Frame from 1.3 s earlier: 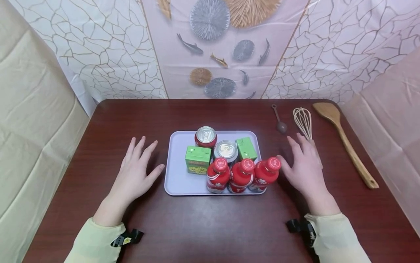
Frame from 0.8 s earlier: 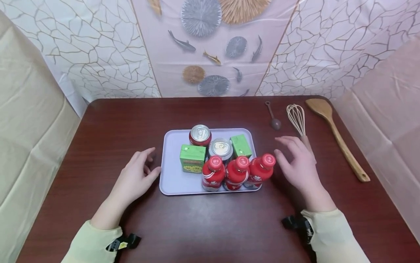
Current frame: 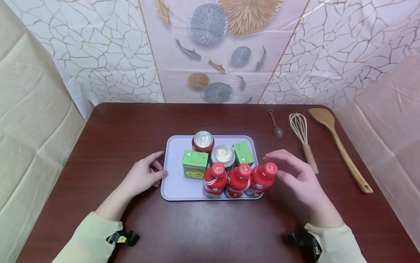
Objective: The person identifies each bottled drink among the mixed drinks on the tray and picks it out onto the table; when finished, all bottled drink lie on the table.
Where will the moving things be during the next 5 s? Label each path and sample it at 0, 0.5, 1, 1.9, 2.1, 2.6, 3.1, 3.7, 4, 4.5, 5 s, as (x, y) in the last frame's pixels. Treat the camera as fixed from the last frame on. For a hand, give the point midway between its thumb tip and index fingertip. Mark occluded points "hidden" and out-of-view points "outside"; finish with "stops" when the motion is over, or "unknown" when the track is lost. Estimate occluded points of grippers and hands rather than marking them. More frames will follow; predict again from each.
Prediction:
red drink bottle: (262, 180) (262, 180) (261, 179) (261, 178) (262, 176) (270, 161) (271, 142) (269, 132) stops
left hand: (170, 162) (172, 158) (173, 154) stops
right hand: (275, 164) (266, 171) (264, 175) (266, 173) (269, 169) (279, 152) (280, 129) (279, 118) stops

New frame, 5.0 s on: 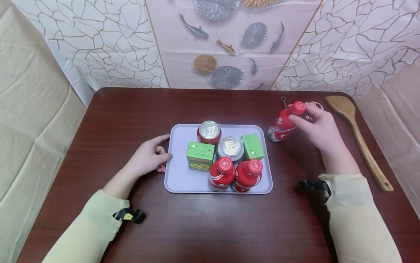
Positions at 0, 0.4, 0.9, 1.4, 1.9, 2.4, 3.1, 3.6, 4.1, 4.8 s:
right hand: (294, 111) (296, 110) (300, 106) (301, 107) (290, 119) (278, 132) (270, 146) (266, 152) (263, 159) (254, 172)

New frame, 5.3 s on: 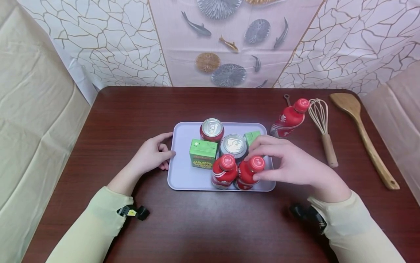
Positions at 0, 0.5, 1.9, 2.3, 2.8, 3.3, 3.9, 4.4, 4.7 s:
red drink bottle: (250, 173) (250, 173) (265, 168) (269, 167) (275, 165) (282, 158) (293, 148) (295, 144) (296, 141)
right hand: (254, 171) (255, 172) (272, 164) (276, 164) (285, 159) (291, 152) (301, 140) (302, 135) (304, 132)

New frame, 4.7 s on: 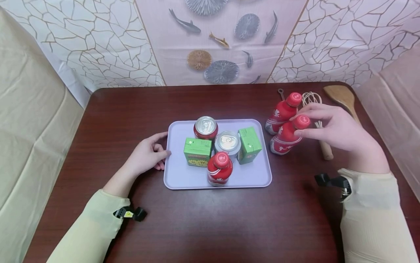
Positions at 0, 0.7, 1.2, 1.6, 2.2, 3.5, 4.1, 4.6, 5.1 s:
right hand: (297, 127) (299, 122) (297, 120) (289, 123) (281, 129) (245, 159) (235, 167) (229, 166) (222, 164)

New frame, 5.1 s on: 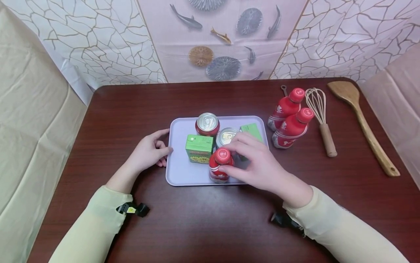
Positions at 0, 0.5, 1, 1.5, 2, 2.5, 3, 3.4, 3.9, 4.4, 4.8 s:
red drink bottle: (220, 165) (221, 165) (223, 166) (230, 164) (243, 163) (252, 163) (266, 161) (279, 158) (291, 152) (296, 152) (297, 151)
right hand: (224, 161) (223, 160) (226, 160) (235, 157) (251, 155) (261, 155) (278, 153) (294, 148) (306, 141) (312, 138) (313, 140)

